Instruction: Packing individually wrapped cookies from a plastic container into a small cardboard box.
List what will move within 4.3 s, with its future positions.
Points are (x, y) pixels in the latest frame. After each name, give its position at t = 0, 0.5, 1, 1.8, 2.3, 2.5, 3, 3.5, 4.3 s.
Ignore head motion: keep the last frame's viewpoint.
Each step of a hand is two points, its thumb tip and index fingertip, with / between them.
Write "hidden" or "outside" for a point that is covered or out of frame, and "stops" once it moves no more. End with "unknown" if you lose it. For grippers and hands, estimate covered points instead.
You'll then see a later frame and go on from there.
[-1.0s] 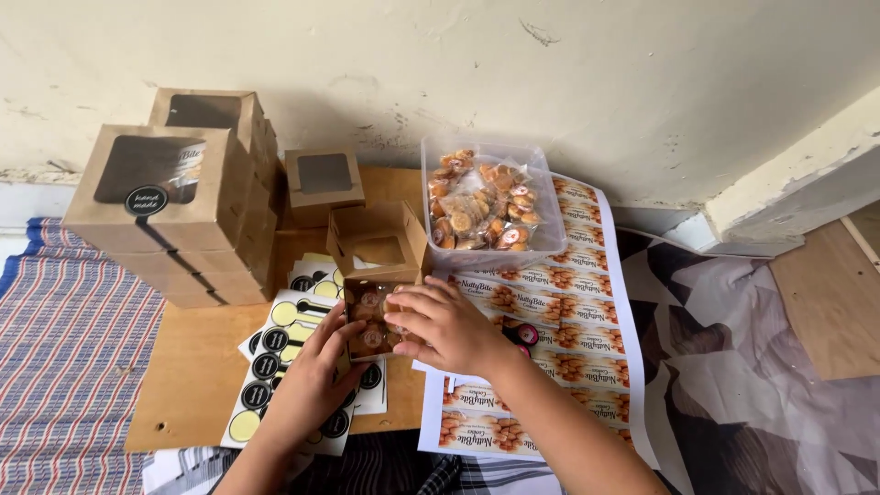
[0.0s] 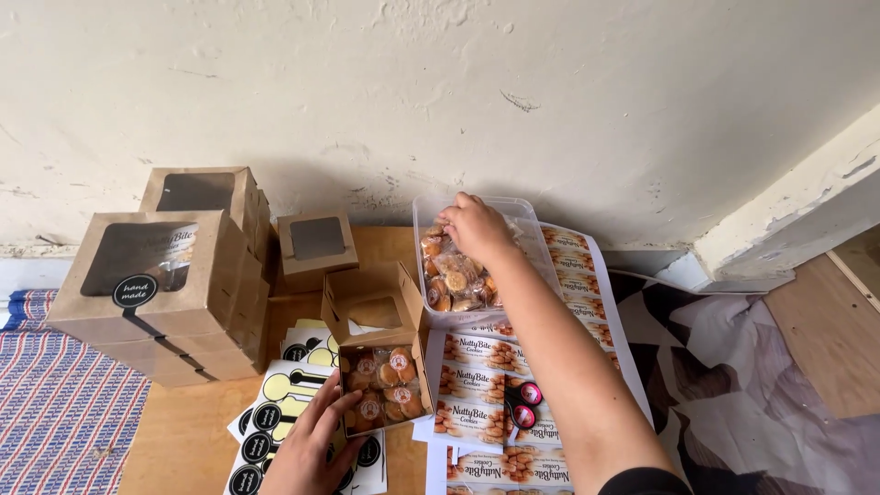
wrapped cookie packet with round sticker: hidden (457, 249) (406, 366) (408, 367) (406, 379) (405, 383) (404, 385) (404, 385) (386, 391)
left hand: (363, 442)/(358, 393) (366, 442)/(359, 393) (360, 444)/(355, 395) (393, 360)/(391, 362) (383, 371)/(378, 386) (383, 372)/(379, 384) (382, 374)/(376, 389) (380, 372)/(368, 398) (364, 368)/(368, 360)
right hand: (447, 230)/(445, 220) (474, 245)/(466, 249) (425, 355)/(419, 358) (422, 354)/(417, 357) (416, 365)/(411, 359) (417, 364)/(411, 360) (413, 368)/(411, 365) (418, 359)/(414, 371) (399, 371)/(390, 368)

